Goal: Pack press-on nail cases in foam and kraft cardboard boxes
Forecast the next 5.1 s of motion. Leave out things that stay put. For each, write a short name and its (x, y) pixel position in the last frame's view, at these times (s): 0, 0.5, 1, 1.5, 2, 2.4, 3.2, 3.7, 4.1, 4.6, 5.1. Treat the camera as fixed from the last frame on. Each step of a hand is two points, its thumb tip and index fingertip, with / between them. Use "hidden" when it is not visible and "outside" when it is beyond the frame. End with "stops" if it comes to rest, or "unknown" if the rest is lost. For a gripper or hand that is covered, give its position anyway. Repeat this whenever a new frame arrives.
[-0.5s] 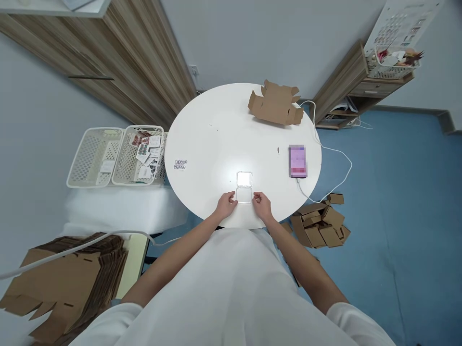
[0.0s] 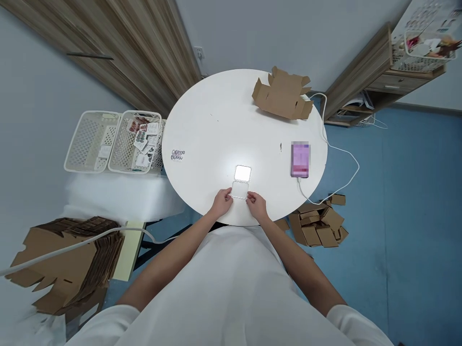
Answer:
clear plastic hinged case: (241, 184) (241, 183) (241, 181) (241, 181) (241, 181) (241, 181) (241, 181) (241, 183) (238, 195) (240, 188) (240, 186)
card of purple press-on nails: (178, 155) (178, 155) (178, 155) (179, 156) (179, 159) (217, 183) (240, 189) (240, 190) (236, 202) (238, 194) (239, 190)
left hand: (231, 200)/(233, 190) (211, 193)/(209, 182) (170, 165)/(170, 149) (174, 163)/(177, 150) (177, 167)/(176, 151) (211, 191)/(214, 173) (233, 197)/(238, 183) (235, 204)/(235, 190) (231, 211)/(230, 199) (232, 200)/(230, 192) (231, 193)/(231, 183)
right hand: (248, 200)/(247, 193) (246, 193)/(247, 186) (191, 170)/(192, 159) (183, 163)/(188, 151) (184, 166)/(187, 151) (222, 193)/(225, 175) (243, 198)/(247, 183) (244, 204)/(245, 188) (242, 216)/(244, 198) (253, 181)/(252, 178) (252, 186)/(250, 181)

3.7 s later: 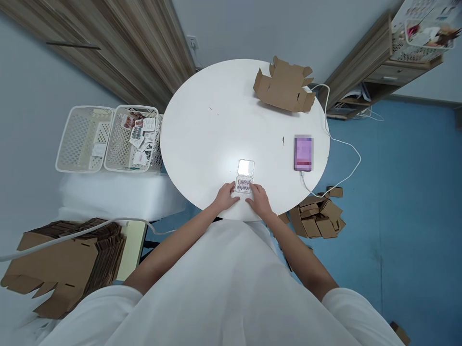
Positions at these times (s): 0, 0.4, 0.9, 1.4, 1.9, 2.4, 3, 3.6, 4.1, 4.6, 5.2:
clear plastic hinged case: (245, 179) (242, 191) (245, 183) (246, 181) (246, 183) (249, 184) (249, 184) (199, 191) (174, 161) (167, 149) (167, 145)
card of purple press-on nails: (243, 185) (240, 198) (243, 189) (246, 185) (246, 184) (249, 185) (249, 184) (199, 191) (173, 161) (167, 149) (167, 145)
left hand: (239, 199)/(238, 185) (236, 207)/(234, 195) (237, 196)/(234, 188) (237, 188)/(237, 179) (239, 189)/(236, 181) (241, 190)/(241, 190) (239, 191)/(238, 185) (194, 193)/(201, 189) (172, 168)/(170, 162) (170, 161)/(163, 152) (169, 157)/(169, 154)
right hand: (248, 200)/(249, 184) (247, 211)/(248, 193) (258, 176)/(256, 173) (258, 180)/(256, 176) (259, 185)/(258, 177) (257, 189)/(257, 186) (255, 189)/(257, 186) (208, 195)/(209, 188) (179, 164)/(186, 161) (173, 153)/(181, 150) (173, 160)/(170, 155)

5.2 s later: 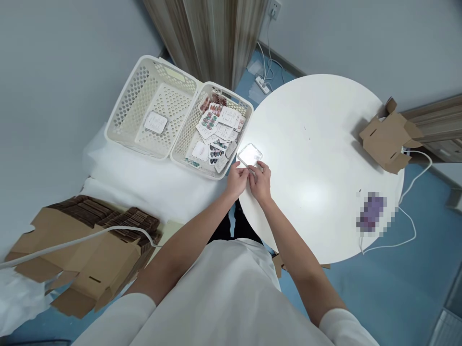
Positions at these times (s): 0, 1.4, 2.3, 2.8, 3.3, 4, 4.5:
white foam wrapping sheet: hidden (155, 188) (139, 186) (143, 188) (115, 211) (291, 211) (306, 226)
left hand: (248, 170)/(242, 162) (187, 230)/(180, 218) (170, 203)/(178, 204) (163, 205)/(171, 205) unknown
right hand: (251, 175)/(248, 167) (198, 207)/(196, 192) (177, 207)/(174, 205) (169, 197)/(164, 190) (172, 221)/(161, 218) (340, 230)/(336, 216) (335, 229)/(333, 218)

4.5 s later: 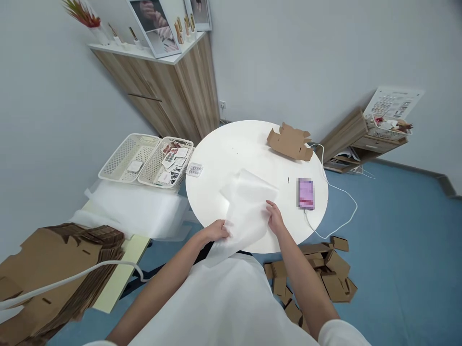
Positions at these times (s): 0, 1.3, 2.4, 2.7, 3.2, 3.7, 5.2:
clear plastic hinged case: (194, 170) (194, 170) (194, 170) (194, 170) (201, 173) (222, 200) (242, 216)
card of purple press-on nails: (194, 170) (194, 170) (194, 170) (194, 170) (201, 173) (222, 200) (242, 216)
white foam wrapping sheet: (244, 211) (245, 183) stops
left hand: (231, 238)/(235, 229) (233, 219)/(236, 207) (205, 192)/(200, 179) (196, 183)/(193, 169) (197, 182)/(202, 168) (218, 209)/(225, 193) (228, 226)/(229, 228)
right hand: (268, 207)/(268, 202) (245, 230)/(251, 214) (225, 195)/(230, 183) (216, 204)/(213, 193) (242, 225)/(234, 212) (240, 225)/(249, 214) (248, 236)/(249, 232)

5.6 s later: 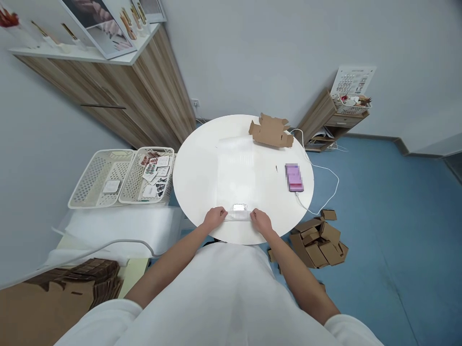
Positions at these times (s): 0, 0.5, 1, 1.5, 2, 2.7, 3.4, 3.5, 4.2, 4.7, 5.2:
white foam wrapping sheet: (237, 179) (234, 179) (234, 189) (240, 191) (240, 190) (237, 187) (236, 186) (237, 187) (238, 193) (236, 198) (236, 198)
left hand: (226, 213)/(226, 217) (233, 222)/(236, 215) (237, 231)/(236, 227) (232, 217)/(232, 211) (230, 222)/(236, 217) (235, 217)/(233, 218) (231, 213)/(233, 204) (234, 220)/(237, 208) (233, 221)/(233, 221) (226, 212)/(225, 202) (232, 223)/(238, 209)
right hand: (253, 215)/(252, 219) (245, 222)/(245, 217) (245, 231)/(246, 227) (244, 213)/(245, 215) (246, 222)/(243, 219) (245, 218)/(246, 216) (252, 214)/(246, 209) (248, 219)/(245, 212) (247, 220)/(246, 219) (252, 212)/(252, 203) (245, 224)/(240, 211)

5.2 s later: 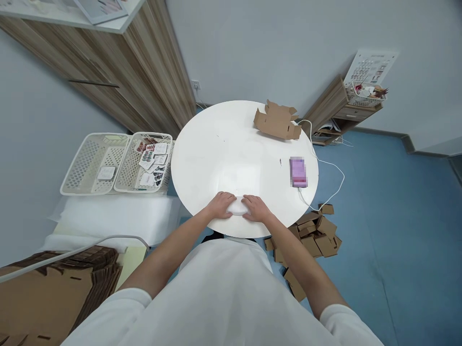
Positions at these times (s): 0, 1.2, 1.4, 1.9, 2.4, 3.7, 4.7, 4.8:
white foam wrapping sheet: (238, 193) (236, 193) (236, 193) (240, 193) (237, 193) (243, 195) (240, 211) (241, 213)
left hand: (231, 216)/(239, 203) (233, 215)/(238, 206) (232, 213)/(237, 204) (236, 213)/(241, 206) (234, 214)/(232, 200) (244, 214)/(245, 207) (241, 233)/(241, 217) (239, 237)/(241, 216)
right hand: (245, 217)/(241, 204) (244, 216)/(242, 202) (243, 214)/(241, 204) (253, 206)/(265, 199) (245, 202)/(246, 198) (246, 201)/(247, 199) (248, 234)/(238, 219) (249, 231)/(239, 217)

